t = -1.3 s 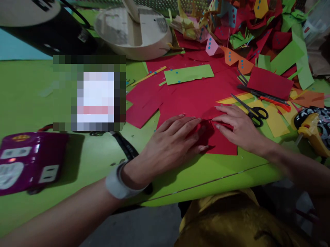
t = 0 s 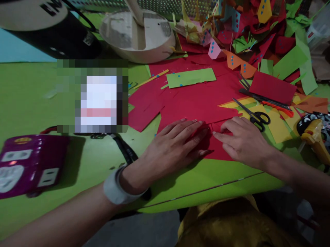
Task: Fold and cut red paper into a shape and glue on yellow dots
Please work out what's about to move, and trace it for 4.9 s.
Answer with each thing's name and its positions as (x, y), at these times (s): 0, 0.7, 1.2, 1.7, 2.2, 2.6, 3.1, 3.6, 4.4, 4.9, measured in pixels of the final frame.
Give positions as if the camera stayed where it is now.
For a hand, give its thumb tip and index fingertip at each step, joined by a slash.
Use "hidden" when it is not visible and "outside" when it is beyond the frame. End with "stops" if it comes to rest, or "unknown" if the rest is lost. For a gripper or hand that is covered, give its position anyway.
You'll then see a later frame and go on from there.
left hand: (204, 149)/(207, 131) (206, 152)/(209, 135) (207, 153)/(210, 136) (209, 152)/(206, 137) (210, 155)/(211, 131) (210, 155)/(210, 133) (208, 156)/(212, 134) (208, 158)/(214, 132) (207, 153)/(210, 132) (207, 151)/(210, 134)
right hand: (222, 137)/(214, 136) (224, 135)/(216, 133) (226, 134)/(218, 133) (225, 133)/(219, 133) (225, 133)/(218, 132) (225, 133)/(218, 133) (225, 133)/(218, 133) (226, 133)/(219, 131) (226, 133)/(218, 130) (220, 131)/(221, 131)

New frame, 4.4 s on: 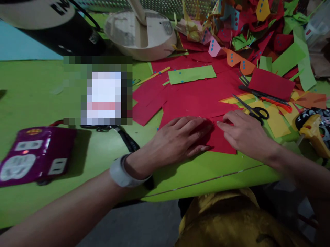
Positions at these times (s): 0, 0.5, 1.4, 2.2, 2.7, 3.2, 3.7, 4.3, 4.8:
folded red paper: (213, 123) (213, 123) (213, 122) (213, 124) (210, 124) (209, 121) (213, 118) (209, 117) (211, 119)
large red paper sheet: (200, 110) (200, 110) (200, 110) (200, 110) (200, 110) (200, 110) (200, 110) (196, 121) (192, 128)
left hand: (207, 147)/(210, 127) (207, 145)/(210, 129) (203, 144)/(208, 134) (219, 132)/(200, 139) (210, 130)/(192, 145) (203, 115)/(192, 120) (199, 123)/(200, 115) (200, 122)/(199, 122) (213, 119)/(211, 116)
right hand: (226, 127)/(218, 125) (220, 126)/(220, 127) (218, 126)/(219, 124) (217, 124)/(220, 123) (217, 125)/(220, 123) (219, 124)/(221, 124) (220, 116)/(224, 117) (207, 115)/(222, 122) (206, 123)/(213, 124)

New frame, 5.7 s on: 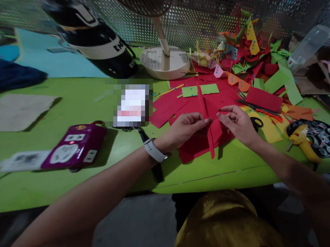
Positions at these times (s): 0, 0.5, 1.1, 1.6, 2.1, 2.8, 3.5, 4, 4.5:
left hand: (216, 122)/(207, 127) (214, 124)/(207, 128) (212, 123)/(203, 128) (212, 125)/(205, 128) (212, 122)/(204, 129) (217, 125)/(202, 133) (214, 123)/(201, 131) (215, 124)/(201, 131) (214, 128)/(206, 130)
right hand: (215, 118)/(220, 114) (215, 124)/(217, 123) (217, 124)/(210, 126) (219, 129)/(211, 132) (217, 131)/(210, 134) (212, 125)/(222, 133) (210, 126)/(219, 132) (210, 129)/(218, 132) (213, 128)/(217, 133)

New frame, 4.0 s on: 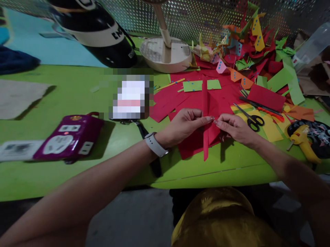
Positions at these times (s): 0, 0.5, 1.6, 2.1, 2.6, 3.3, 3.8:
left hand: (217, 120)/(202, 128) (216, 124)/(207, 127) (211, 115)/(205, 118) (213, 121)/(208, 121) (215, 121)/(207, 121) (217, 126)/(209, 124) (220, 127)/(205, 130)
right hand: (211, 125)/(219, 129) (214, 125)/(218, 130) (223, 119)/(215, 113) (219, 124)/(211, 123) (218, 119)/(215, 118) (217, 118)/(218, 116) (215, 120)/(217, 103)

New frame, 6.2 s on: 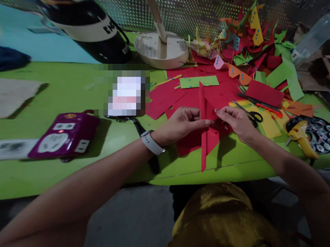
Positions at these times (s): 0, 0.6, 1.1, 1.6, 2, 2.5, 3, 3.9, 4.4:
folded red paper: (208, 126) (208, 127) (209, 125) (208, 124) (210, 122) (209, 121) (209, 121) (208, 118) (202, 106)
right hand: (213, 111)/(218, 120) (209, 118)/(218, 124) (212, 115)/(220, 121) (211, 115)/(219, 122) (213, 112)/(220, 119) (212, 112)/(219, 120) (213, 113)/(219, 120) (208, 120)/(217, 125) (219, 119)/(210, 110)

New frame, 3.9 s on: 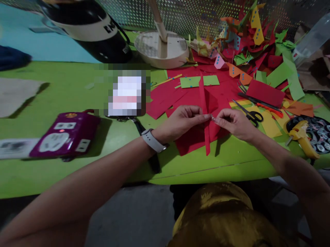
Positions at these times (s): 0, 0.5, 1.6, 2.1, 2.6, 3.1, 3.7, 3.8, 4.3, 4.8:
folded red paper: (209, 118) (203, 106) (206, 102) (205, 96) (205, 93) stops
left hand: (215, 118)/(204, 123) (209, 105)/(198, 112) (209, 109)/(205, 111) (211, 113)/(207, 112) (212, 115)/(209, 113) (214, 114)/(211, 115) stops
right hand: (209, 119)/(218, 125) (219, 118)/(211, 110) (213, 125)/(205, 124) (212, 119)/(214, 122) stops

